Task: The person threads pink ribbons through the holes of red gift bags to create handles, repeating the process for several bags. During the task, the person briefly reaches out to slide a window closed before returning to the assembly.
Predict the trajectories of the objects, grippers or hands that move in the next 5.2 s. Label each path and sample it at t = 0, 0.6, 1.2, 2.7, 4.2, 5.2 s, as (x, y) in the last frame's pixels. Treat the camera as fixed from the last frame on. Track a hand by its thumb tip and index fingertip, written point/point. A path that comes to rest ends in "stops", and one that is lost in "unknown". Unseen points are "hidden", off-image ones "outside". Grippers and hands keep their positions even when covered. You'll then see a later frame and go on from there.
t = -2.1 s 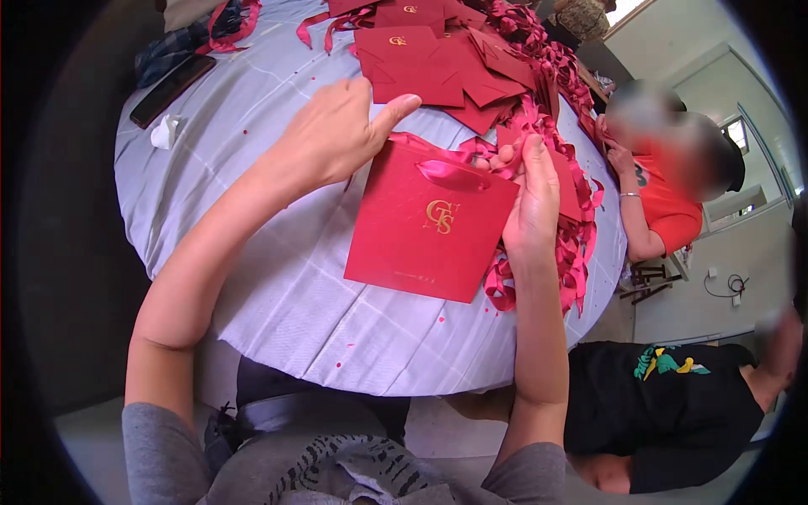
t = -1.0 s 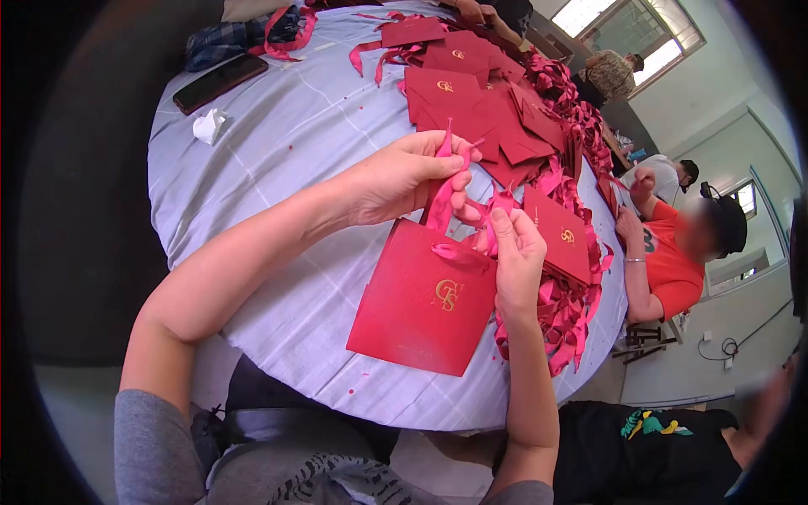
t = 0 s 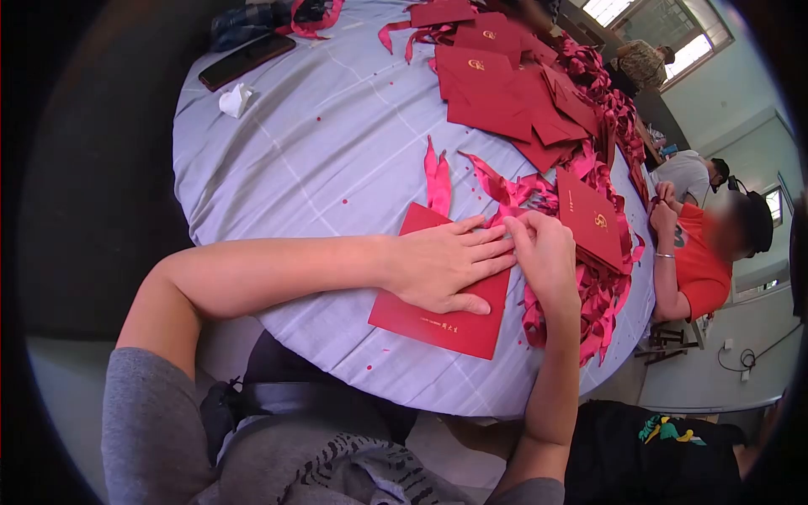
red gift bag: (439, 288) (428, 296) (376, 60) stops
red gift bag: (591, 220) (591, 220) (591, 220) (536, 232) (459, 134) (452, 116)
left hand: (487, 310)/(517, 251) (458, 257)/(452, 233) (493, 94)/(488, 90) (463, 161)/(479, 143) (417, 89)/(435, 78) (415, 76)/(428, 59)
right hand: (512, 215)/(519, 230) (558, 197)/(555, 217) (652, 222)/(645, 229) (578, 234)/(582, 205) (576, 249)/(568, 230) (474, 278)/(467, 266)

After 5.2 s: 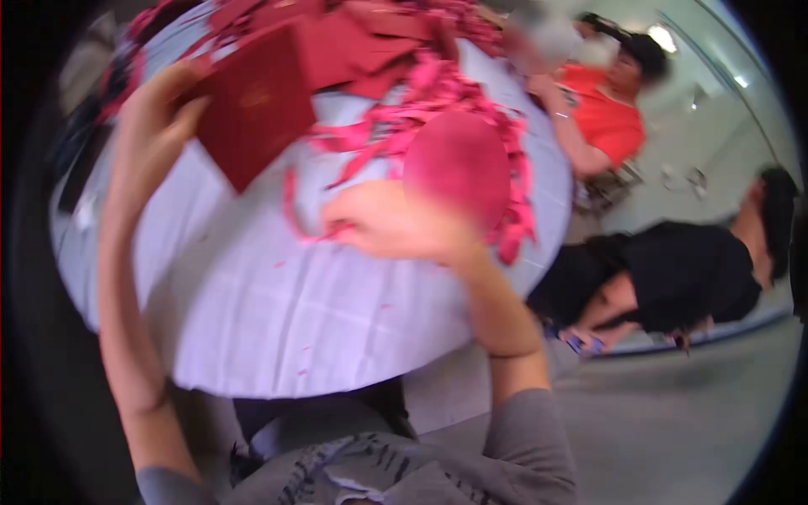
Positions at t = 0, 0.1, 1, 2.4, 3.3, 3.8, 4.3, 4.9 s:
red gift bag: (252, 106) (255, 106) (261, 106) (321, 177) (315, 159) (320, 147) (335, 141) (326, 192)
pink ribbon: (300, 225) (301, 235) (359, 195) (352, 158) (357, 165) (357, 173) (370, 166) (365, 189)
left hand: (196, 99)/(201, 75) (200, 100)/(207, 78) (202, 103)/(212, 82) (262, 146)/(278, 134) (272, 143)/(278, 118) (283, 158)/(285, 131) (297, 163)/(314, 131) (300, 186)/(310, 150)
right hand: (346, 237)/(336, 230) (350, 249)/(340, 220) (351, 138)/(343, 137) (321, 142)/(325, 134) (325, 147)/(325, 133) (326, 151)/(330, 145) (329, 151)/(343, 144) (329, 154)/(341, 152)

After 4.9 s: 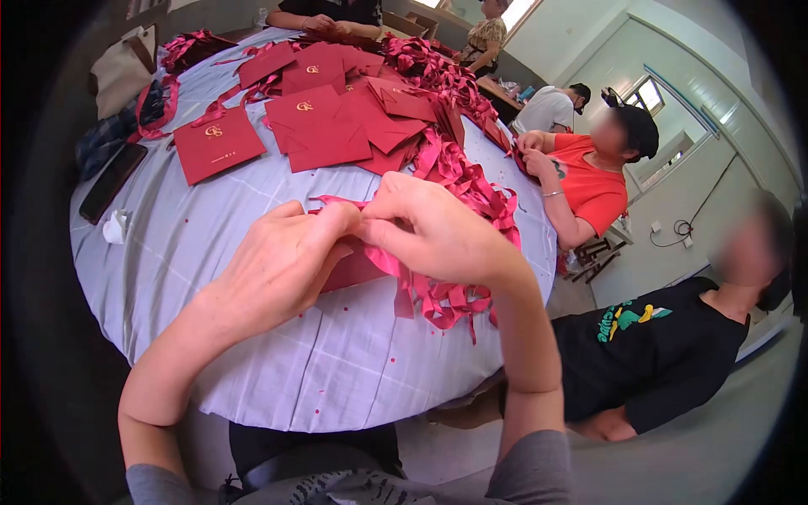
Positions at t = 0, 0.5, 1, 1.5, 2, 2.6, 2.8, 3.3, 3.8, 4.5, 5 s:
red gift bag: (353, 261) (365, 264) (384, 273) (360, 239) (333, 225) (299, 187) (302, 197) (315, 203) (323, 202) (348, 221) (353, 223)
pink ribbon: (389, 263) (372, 282) (385, 204) (354, 238) (335, 211) (334, 172) (358, 183) (372, 179) (348, 229) (351, 241) (353, 247)
left hand: (336, 255)/(351, 228) (340, 283)/(366, 239) (360, 284)/(358, 260) (335, 230)/(344, 208) (299, 186)/(300, 172) (256, 150)/(258, 140) (281, 171)/(279, 162) (292, 172)/(304, 161) (331, 156)/(336, 145) (362, 167)/(372, 162) (362, 169)/(377, 164)
right hand: (364, 233)/(371, 231) (364, 228)/(370, 228) (374, 159)/(376, 167) (404, 91)/(400, 87) (355, 235)/(353, 227) (402, 202)/(391, 193) (432, 186)/(418, 183) (463, 174)/(459, 158) (396, 187)/(369, 185) (400, 187)/(392, 184) (397, 192)/(398, 202)

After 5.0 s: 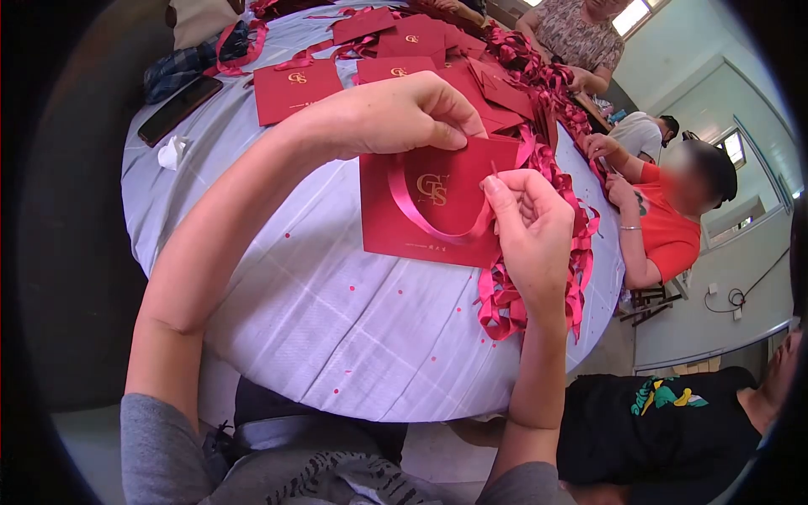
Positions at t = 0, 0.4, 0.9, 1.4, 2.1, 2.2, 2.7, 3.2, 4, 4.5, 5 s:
red gift bag: (434, 202) (436, 203) (438, 209) (406, 205) (415, 225) (419, 227) (452, 241) (448, 231) (440, 244) (402, 247) (318, 254)
pink ribbon: (429, 229) (431, 236) (437, 233) (459, 244) (458, 262) (457, 274) (462, 297) (505, 149) (497, 189) hidden hidden
left hand: (459, 145)/(475, 144) (463, 150)/(478, 148) (468, 164)/(486, 150) (462, 200)/(476, 192) (466, 190)/(494, 165) (471, 196)/(496, 165) (468, 214)/(495, 186) (474, 210)/(488, 190) (483, 220)/(475, 196) (455, 223)/(471, 189) unknown
right hand: (492, 180)/(490, 191) (487, 182)/(490, 192) (493, 186)/(505, 200) (481, 205)/(487, 210) (489, 195)/(509, 170) (489, 209)/(497, 186) (489, 195)/(482, 191) (513, 127)/(502, 130) (511, 173)/(487, 177) (486, 174)/(465, 167) (339, 147)/(328, 162)

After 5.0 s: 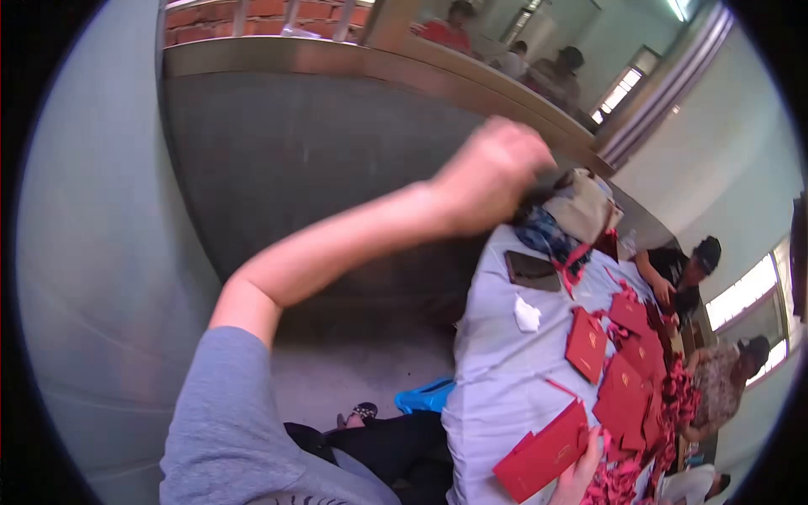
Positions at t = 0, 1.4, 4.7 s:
red gift bag: (545, 454) (532, 436) hidden
sliding window pane: (518, 57) outside hidden
left hand: (524, 177)/(546, 166) outside unknown
right hand: (602, 426)/(593, 427) (565, 443)/(549, 444) unknown

